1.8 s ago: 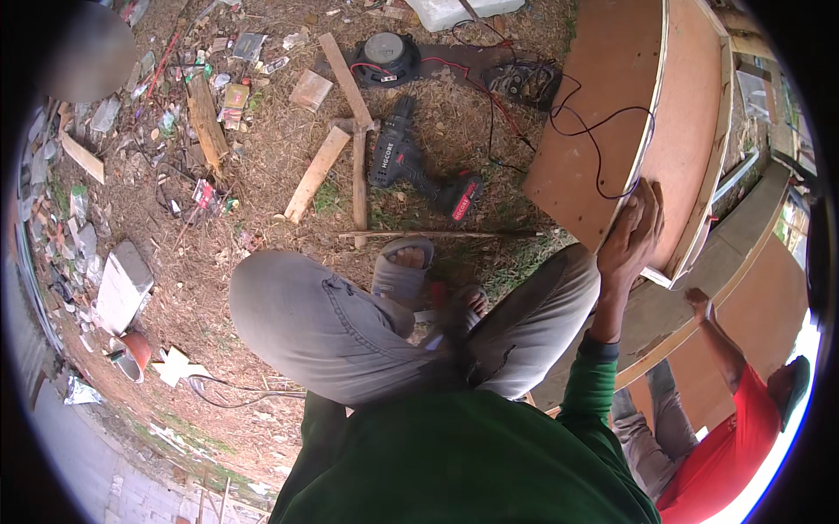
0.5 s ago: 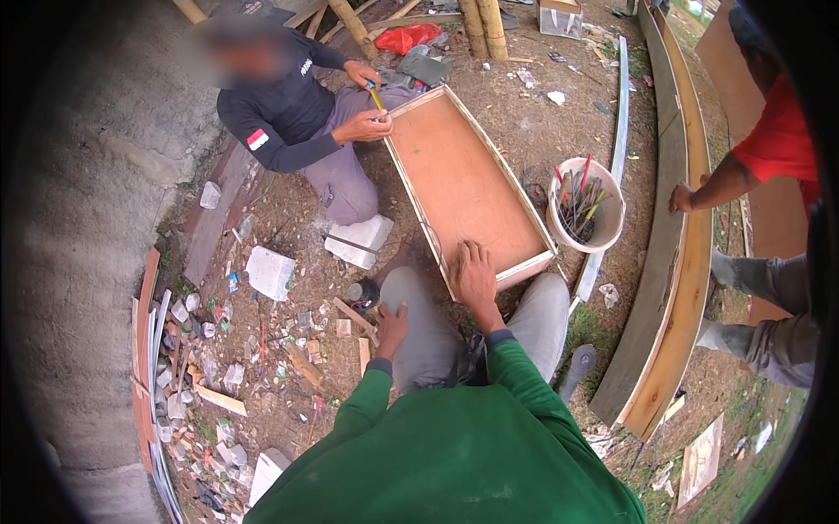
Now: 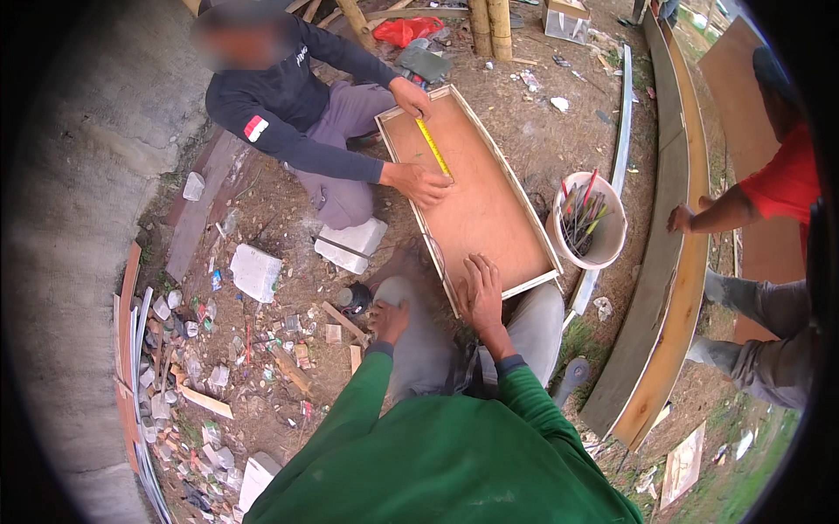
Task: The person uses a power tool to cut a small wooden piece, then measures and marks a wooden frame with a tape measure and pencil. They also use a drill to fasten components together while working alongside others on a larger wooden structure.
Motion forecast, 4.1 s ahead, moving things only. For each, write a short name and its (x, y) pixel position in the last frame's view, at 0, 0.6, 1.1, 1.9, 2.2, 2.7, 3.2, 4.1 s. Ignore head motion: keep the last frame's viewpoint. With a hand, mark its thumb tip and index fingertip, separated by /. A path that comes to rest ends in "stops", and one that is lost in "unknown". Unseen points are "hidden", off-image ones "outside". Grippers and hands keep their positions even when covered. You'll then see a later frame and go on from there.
right hand: (467, 282)/(474, 261) (539, 313)/(562, 318) (545, 313)/(565, 321) (477, 217)/(472, 202) stops

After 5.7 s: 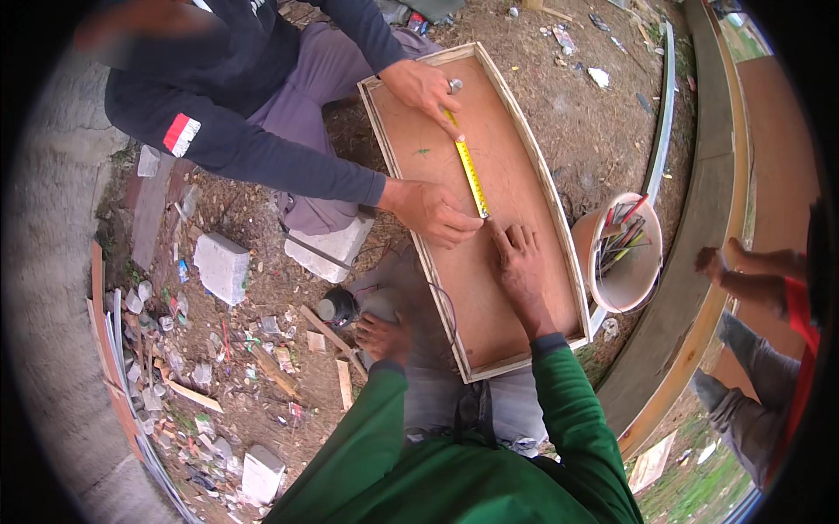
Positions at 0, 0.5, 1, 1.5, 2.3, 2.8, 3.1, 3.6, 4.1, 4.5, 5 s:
right hand: (500, 250)/(493, 218) (501, 244)/(493, 213) (500, 245)/(493, 214) (496, 240)/(492, 213) stops

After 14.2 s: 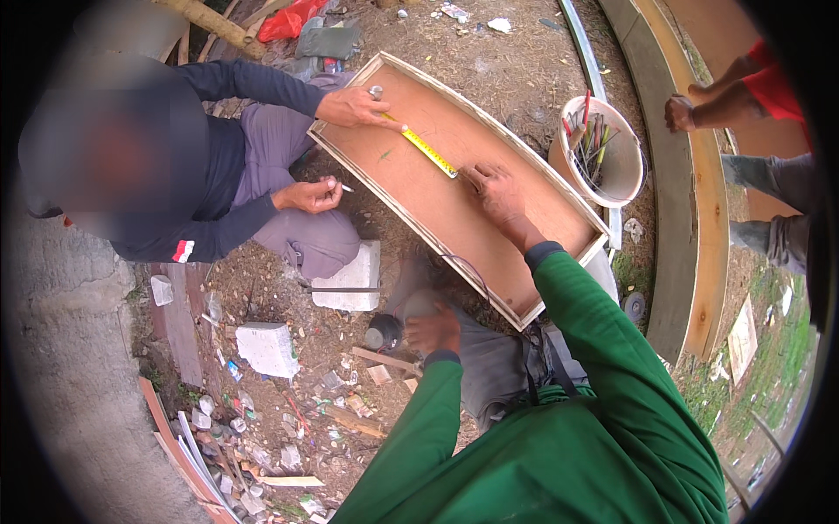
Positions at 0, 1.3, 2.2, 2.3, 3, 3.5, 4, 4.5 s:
small pale wooden strip: hidden hidden hidden hidden (612, 267) (612, 267) (615, 247) (564, 321)
left hand: (434, 303)/(408, 324) (433, 300)/(408, 323) (433, 304)/(408, 322) (431, 305)/(408, 323) (413, 290)/(387, 312) (412, 291)/(386, 309) (431, 322)/(408, 315) (559, 348)/(563, 329)
right hand: (474, 184)/(464, 172) (472, 184)/(463, 172) (468, 181)/(463, 172) (470, 185)/(462, 173) (451, 179)/(450, 173) (602, 274)/(605, 277) (607, 255)/(612, 252) (556, 340)/(551, 334)

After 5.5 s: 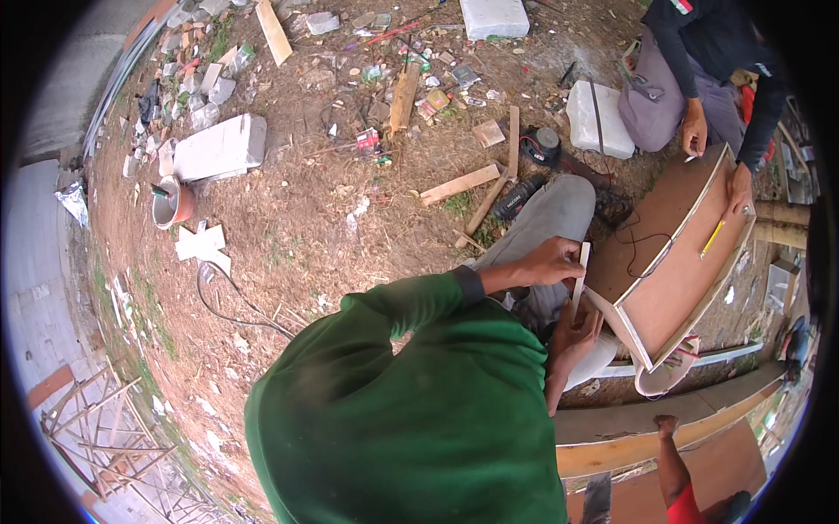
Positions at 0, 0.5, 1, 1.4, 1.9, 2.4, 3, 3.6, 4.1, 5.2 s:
small pale wooden strip: (579, 279) (583, 287) (579, 285) (579, 290) (578, 285) (579, 281) (600, 271) (609, 118) (479, 315) (429, 121)
left hand: (583, 273)/(582, 273) (411, 162)/(408, 164) (406, 165)/(392, 169) (399, 167)/(394, 172) (416, 173)/(413, 173) (441, 179)/(435, 182) (588, 263)/(589, 263) (596, 120)/(592, 124) (480, 305)/(468, 312) (430, 129)/(425, 139)
right hand: (568, 305)/(579, 301) (572, 308)/(582, 306) (570, 308)/(580, 307) (569, 311)/(579, 310) (568, 308)/(576, 306) (570, 305)/(580, 303) (575, 303)/(592, 306) (560, 348)/(591, 357) (568, 374)/(587, 358) (559, 338)/(549, 332)

